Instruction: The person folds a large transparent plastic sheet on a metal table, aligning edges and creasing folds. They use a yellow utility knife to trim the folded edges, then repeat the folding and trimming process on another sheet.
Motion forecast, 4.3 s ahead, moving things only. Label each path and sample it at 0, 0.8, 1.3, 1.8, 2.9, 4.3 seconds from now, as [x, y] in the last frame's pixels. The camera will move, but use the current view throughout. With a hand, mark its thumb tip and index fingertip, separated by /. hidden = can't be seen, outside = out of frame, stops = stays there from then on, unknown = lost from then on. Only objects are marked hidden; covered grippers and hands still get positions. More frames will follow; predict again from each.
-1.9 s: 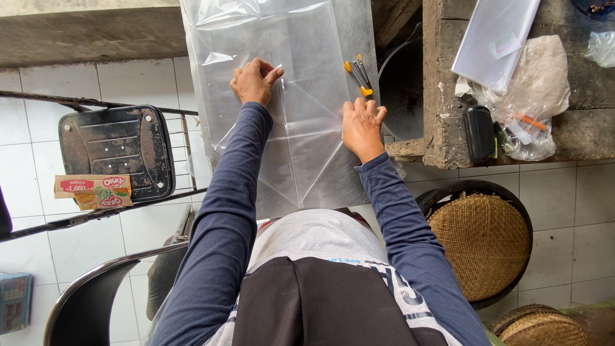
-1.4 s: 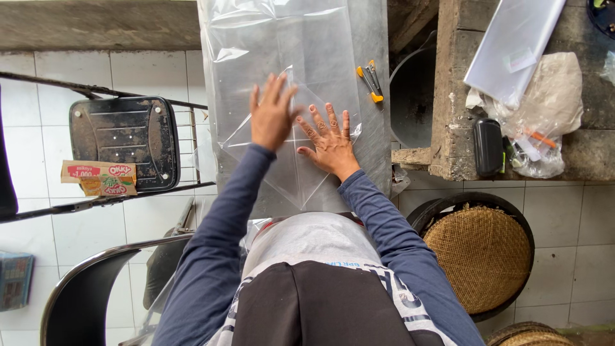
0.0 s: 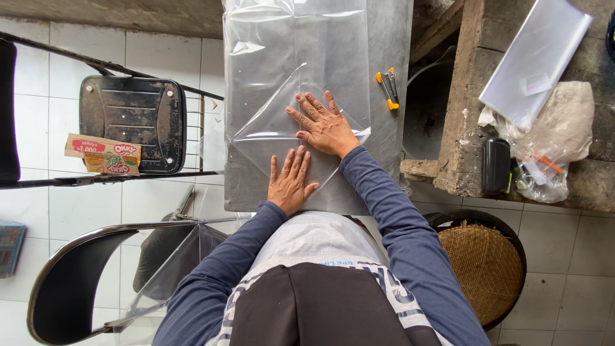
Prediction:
left hand: [318, 184]/[307, 153] [322, 187]/[310, 153] [311, 199]/[323, 185] [251, 143]/[220, 132] [239, 135]/[229, 136] [295, 180]/[293, 150]
right hand: [296, 135]/[289, 108] [283, 115]/[276, 81] [279, 116]/[277, 72] [279, 117]/[277, 72] [279, 115]/[279, 70] [341, 141]/[343, 126]

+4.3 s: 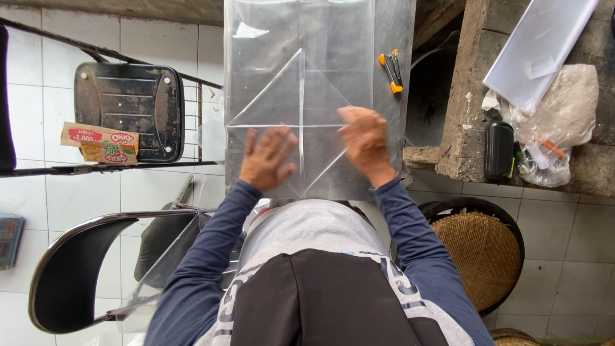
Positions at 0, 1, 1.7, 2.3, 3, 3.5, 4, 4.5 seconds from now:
left hand: [295, 168]/[292, 137] [294, 176]/[299, 163] [294, 150]/[279, 138] [288, 154]/[289, 142] [263, 158]/[256, 156] [290, 112]/[311, 121] [269, 101]/[307, 114] [278, 104]/[301, 116]
right hand: [342, 127]/[343, 112] [308, 182]/[299, 162] [314, 151]/[323, 156] [321, 157]/[321, 145] [336, 160]/[346, 153] [338, 160]/[347, 154] [305, 67]/[309, 58] [305, 141]/[302, 134]

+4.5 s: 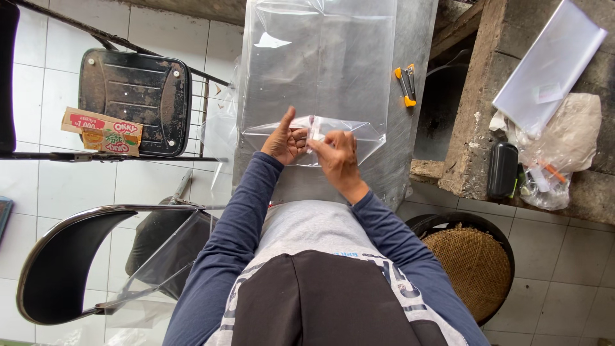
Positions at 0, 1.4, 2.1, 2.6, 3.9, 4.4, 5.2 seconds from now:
left hand: [291, 109]/[311, 122] [278, 113]/[271, 110] [314, 150]/[309, 130] [316, 150]/[310, 128] [301, 127]/[303, 99] [302, 107]/[299, 106] [270, 110]/[268, 96]
right hand: [316, 148]/[314, 141] [331, 129]/[345, 108] [338, 113]/[355, 89] [344, 105]/[363, 88] [311, 153]/[311, 136] stops

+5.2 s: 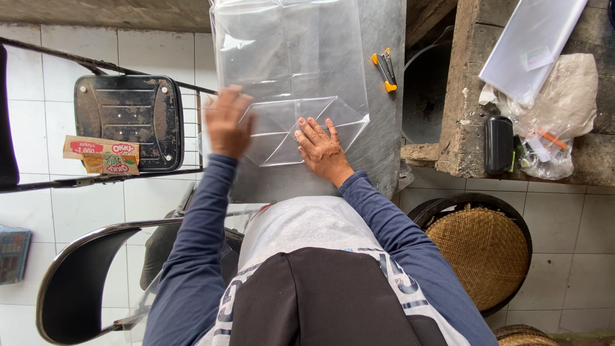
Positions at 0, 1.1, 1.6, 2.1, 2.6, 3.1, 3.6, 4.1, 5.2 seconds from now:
left hand: [252, 112]/[247, 98] [300, 127]/[297, 127] [275, 86]/[282, 101] [284, 189]/[290, 168] [301, 141]/[304, 140] [299, 144]/[302, 141] [300, 144]/[301, 141] [293, 148]/[294, 145] [296, 151]/[296, 147]
right hand: [301, 149]/[297, 135] [306, 141]/[307, 133] [304, 133]/[311, 123] [295, 77]/[300, 65] [302, 116]/[304, 114] [309, 136]/[302, 131] [307, 140]/[305, 141] [303, 138]/[303, 138] [377, 80]/[395, 62]

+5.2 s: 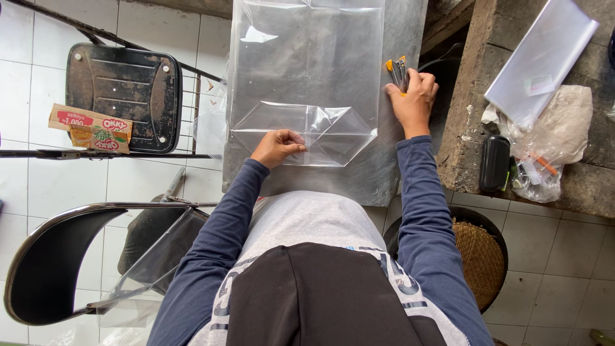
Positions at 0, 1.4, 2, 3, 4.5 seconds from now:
yellow and black stapler: [399, 75] [321, 144] [319, 144] [309, 142] [324, 149]
right hand: [391, 85]/[411, 70] [318, 148]/[318, 142] [315, 149]/[316, 144] [306, 145]/[307, 148] [320, 153]/[317, 149]

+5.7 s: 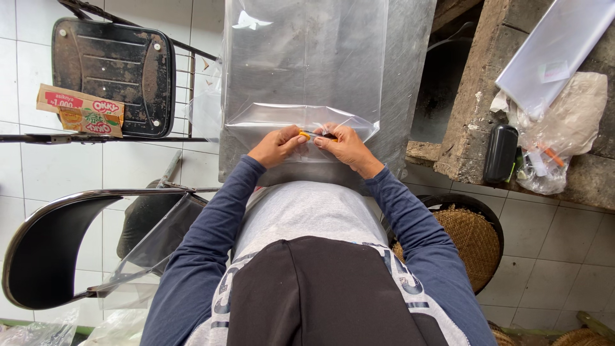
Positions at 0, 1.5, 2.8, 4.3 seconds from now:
large transparent plastic bag: [307, 71] [303, 72] [301, 67] [298, 37]
yellow and black stapler: [319, 136] [345, 144] [404, 103] [404, 103]
left hand: [304, 139]/[305, 143] [286, 134]/[288, 131] [308, 146]/[301, 112] outside
right hand: [316, 142]/[313, 138] [346, 153]/[343, 144] [306, 141]/[318, 106] [302, 143]/[307, 110]

